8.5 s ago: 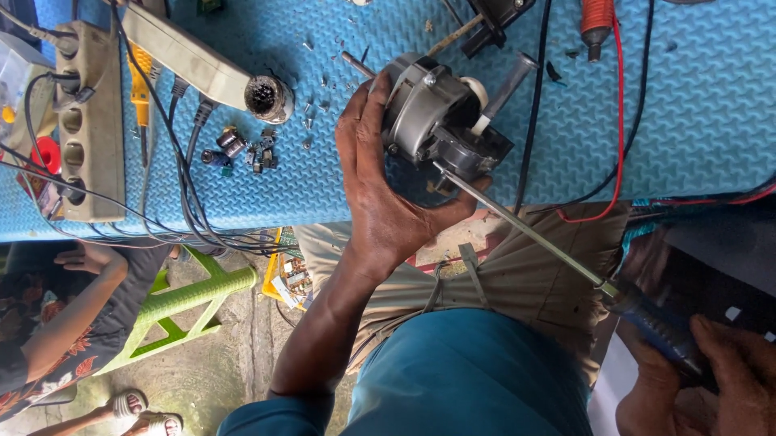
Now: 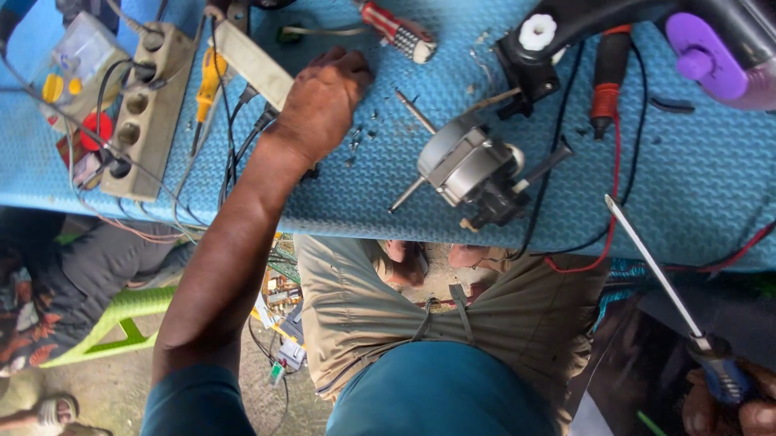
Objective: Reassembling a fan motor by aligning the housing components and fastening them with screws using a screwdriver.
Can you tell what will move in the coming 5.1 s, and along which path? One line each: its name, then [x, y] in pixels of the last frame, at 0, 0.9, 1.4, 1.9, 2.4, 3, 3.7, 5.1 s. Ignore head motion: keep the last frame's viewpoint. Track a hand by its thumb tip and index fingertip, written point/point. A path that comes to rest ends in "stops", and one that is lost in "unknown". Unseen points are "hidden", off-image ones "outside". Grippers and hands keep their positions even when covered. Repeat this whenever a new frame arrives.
grey and black fan motor: [473, 170] [473, 170] [473, 170] [473, 170] [473, 170] [473, 170] [473, 170] [434, 142]
long blue-handled screwdriver: [700, 339] [652, 339] [539, 348] [544, 345] [552, 346] [559, 346] [645, 328] [607, 328]
small silver screw: hidden hidden [457, 251] hidden hidden hidden [538, 181] [498, 193]
left hand: [351, 92]/[371, 93] [337, 70]/[321, 73] [443, 258]/[448, 240] [459, 251]/[460, 237] [458, 240]/[458, 234] [498, 253]/[497, 230] [529, 240]/[544, 122] [484, 196]/[429, 110]
right hand: [732, 383]/[696, 402] [716, 404]/[708, 363] [591, 391]/[600, 360] [592, 389]/[610, 367] [596, 382]/[614, 368] [599, 384]/[613, 361] [687, 389]/[701, 362] [644, 381]/[657, 357]

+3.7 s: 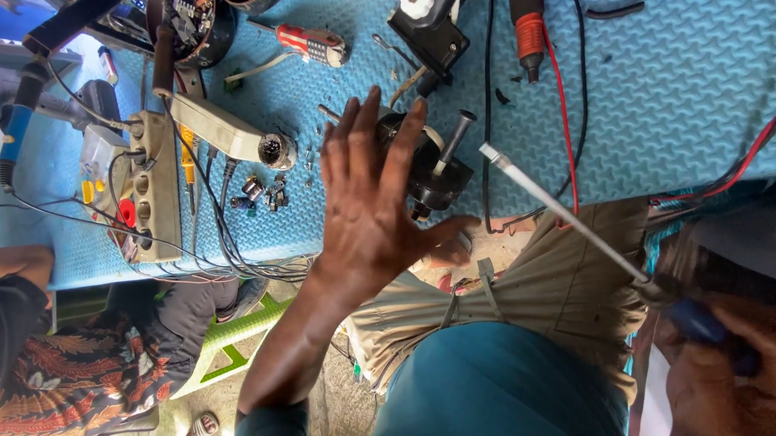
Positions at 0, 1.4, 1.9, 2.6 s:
grey and black fan motor: [418, 163] [320, 164] [316, 166] [343, 173]
long blue-handled screwdriver: [644, 283] [616, 287] [608, 293] [566, 298]
small silver screw: [487, 150] [466, 170] [440, 177] [399, 167]
left hand: [478, 220]/[416, 109] [356, 209]/[274, 147] [349, 209]/[275, 146] [391, 210]/[297, 152]
right hand: [701, 347]/[720, 311] [668, 341]/[680, 310] [668, 346]/[660, 307] [623, 378]/[639, 333]

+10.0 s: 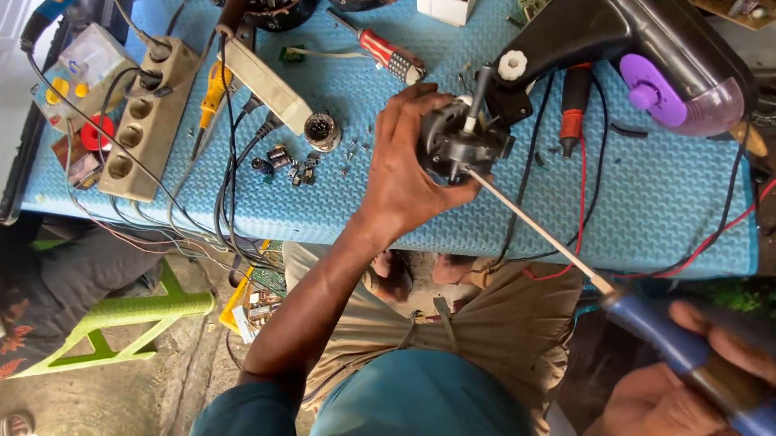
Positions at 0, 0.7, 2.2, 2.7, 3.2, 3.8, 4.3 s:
long blue-handled screwdriver: [604, 288] [590, 246] hidden [611, 216] [610, 213] [604, 206] [607, 201]
small silver screw: [464, 167] [459, 159] hidden [458, 159] [454, 156] [448, 155] hidden
left hand: [482, 179]/[448, 101] [494, 186]/[449, 107] [493, 189]/[448, 119] [492, 190]/[444, 119] [555, 201]/[572, 186] [567, 201]/[586, 185] [551, 194]/[558, 176]
right hand: [728, 394]/[713, 339] [696, 311]/[696, 287] unknown

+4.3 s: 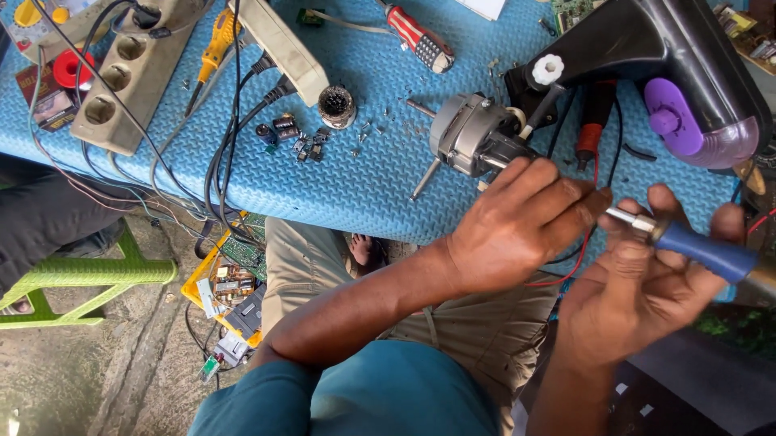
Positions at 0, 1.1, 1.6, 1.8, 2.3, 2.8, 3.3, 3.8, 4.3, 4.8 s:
long blue-handled screwdriver: [645, 225] [639, 239] [640, 235] [643, 228] [641, 238] [638, 244] [634, 252] [632, 250] [635, 251] [653, 281]
left hand: [595, 211]/[603, 194] [567, 197]/[579, 180] [571, 192]/[580, 180] [568, 200]/[571, 178] [496, 163]/[499, 150] [498, 165]/[499, 152] [495, 162]/[498, 158] [497, 155]/[495, 154] [500, 156]/[499, 160] [505, 181]/[510, 173]
right hand: [631, 240]/[721, 210] [603, 208]/[699, 202] [611, 217]/[705, 205] [617, 204]/[723, 199] [617, 217]/[733, 222] [615, 230]/[711, 204] [611, 226]/[700, 210] [608, 226]/[687, 211] [611, 231]/[682, 215] [627, 256]/[708, 245]

